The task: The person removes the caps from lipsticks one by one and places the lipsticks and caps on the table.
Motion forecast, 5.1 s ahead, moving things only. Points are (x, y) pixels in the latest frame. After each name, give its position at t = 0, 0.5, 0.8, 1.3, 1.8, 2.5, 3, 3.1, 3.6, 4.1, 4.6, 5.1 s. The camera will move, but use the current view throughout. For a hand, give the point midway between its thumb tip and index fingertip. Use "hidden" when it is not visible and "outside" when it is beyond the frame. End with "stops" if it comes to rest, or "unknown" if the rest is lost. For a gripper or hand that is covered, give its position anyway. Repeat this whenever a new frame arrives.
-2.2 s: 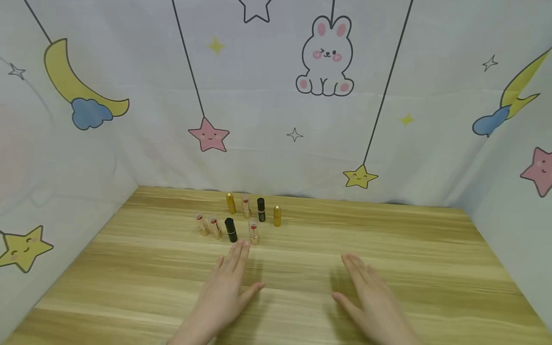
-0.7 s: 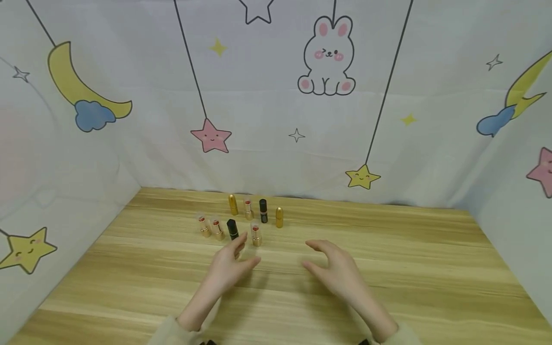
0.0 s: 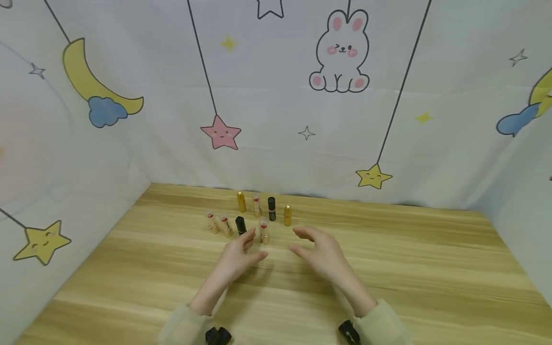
clear plastic lipstick cap: (264, 226) (264, 226) (264, 226) (264, 224) (263, 223) (264, 224) (264, 224) (264, 224) (265, 224) (267, 224) (271, 223) (276, 222)
left hand: (256, 238) (254, 235) (257, 234) (260, 231) (261, 234) (262, 233) (262, 234) (262, 234) (262, 235) (264, 235) (267, 234) (270, 237)
right hand: (287, 235) (276, 230) (269, 225) (261, 220) (256, 221) (256, 223) (257, 223) (256, 224) (256, 223) (259, 222) (264, 221) (268, 219)

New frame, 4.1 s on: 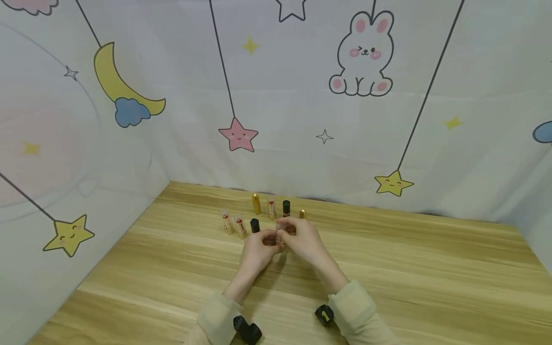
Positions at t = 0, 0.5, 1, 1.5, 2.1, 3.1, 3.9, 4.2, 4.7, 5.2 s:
rose-gold lipstick with red tip: (280, 239) (283, 237) (287, 238) (290, 238) (296, 241) (318, 237) (338, 234) (342, 232) (351, 229) (353, 229)
clear plastic lipstick cap: (281, 227) (286, 227) (291, 226) (295, 223) (307, 223) (351, 217) (376, 225) (375, 228) stops
left hand: (278, 238) (281, 238) (284, 240) (286, 242) (292, 244) (314, 240) (334, 236) (338, 235) (347, 232) (349, 232)
right hand: (273, 225) (278, 224) (283, 222) (288, 220) (300, 214) (343, 211) (367, 222) (366, 225) stops

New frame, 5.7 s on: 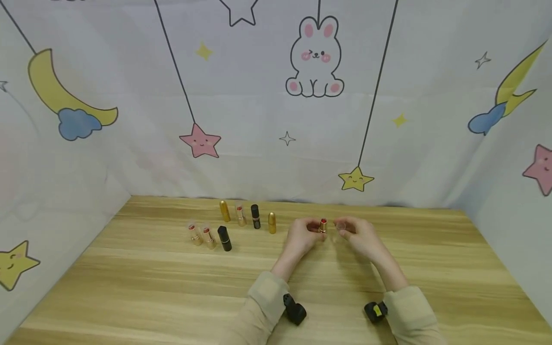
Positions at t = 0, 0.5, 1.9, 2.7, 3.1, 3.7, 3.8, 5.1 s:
left hand: (319, 230) (320, 233) (319, 233) (313, 234) (310, 237) (296, 238) (294, 238) (268, 235)
right hand: (331, 224) (331, 228) (334, 225) (334, 219) (335, 218) (326, 218) (325, 218) (290, 218)

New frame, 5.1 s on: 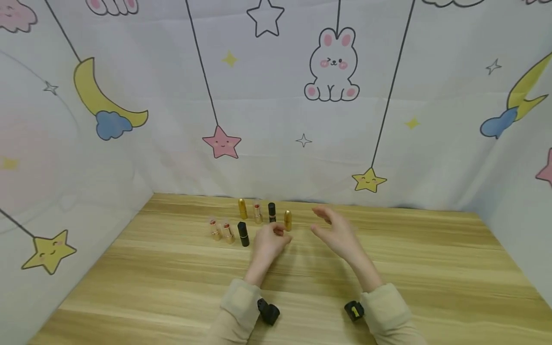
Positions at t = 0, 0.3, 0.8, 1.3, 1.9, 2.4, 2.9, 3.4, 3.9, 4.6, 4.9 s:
gold bullet-shaped lipstick cap: (288, 216) (288, 216) (288, 216) (288, 216) (289, 216) (290, 217) (291, 218) (293, 217) (294, 216) (299, 216) (300, 215)
left hand: (284, 232) (281, 229) (284, 225) (284, 223) (286, 221) (286, 223) (287, 224) (288, 223) (290, 223) stops
right hand: (306, 216) (300, 217) (293, 214) (286, 211) (283, 213) (283, 214) (285, 215) (286, 213) (288, 212) (292, 211) (293, 210)

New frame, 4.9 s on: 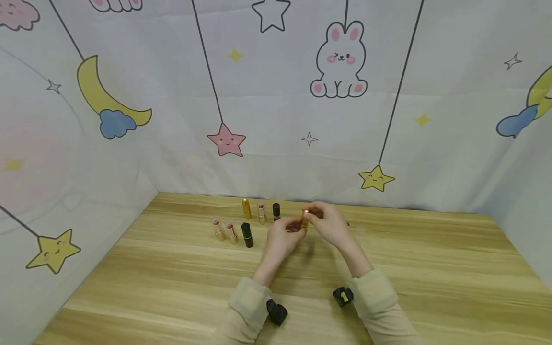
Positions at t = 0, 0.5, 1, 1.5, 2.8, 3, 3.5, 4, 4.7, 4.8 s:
gold lipstick body: (304, 225) (305, 225) (307, 225) (311, 228) (326, 235) (327, 236) (334, 238) (341, 239) (345, 243) (345, 243)
gold bullet-shaped lipstick cap: (305, 216) (307, 215) (310, 214) (314, 216) (335, 220) (342, 220) (362, 227) (366, 238) (359, 246) (359, 247)
left hand: (300, 224) (301, 223) (303, 223) (306, 225) (323, 237) (324, 237) (330, 239) (337, 240) (340, 243) (341, 243)
right hand: (298, 211) (300, 210) (302, 209) (306, 211) (328, 213) (334, 213) (353, 219) (359, 231) (351, 241) (351, 242)

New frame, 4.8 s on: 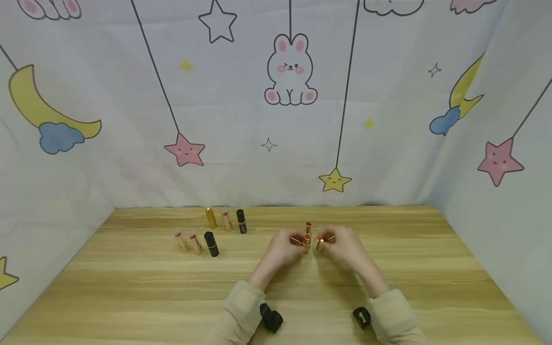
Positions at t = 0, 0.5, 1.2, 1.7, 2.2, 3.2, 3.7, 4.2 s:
left hand: (304, 244) (306, 245) (306, 244) (305, 245) (305, 245) (298, 244) (284, 243) (266, 233)
right hand: (313, 242) (315, 245) (315, 245) (315, 246) (314, 245) (323, 239) (322, 230) (310, 224)

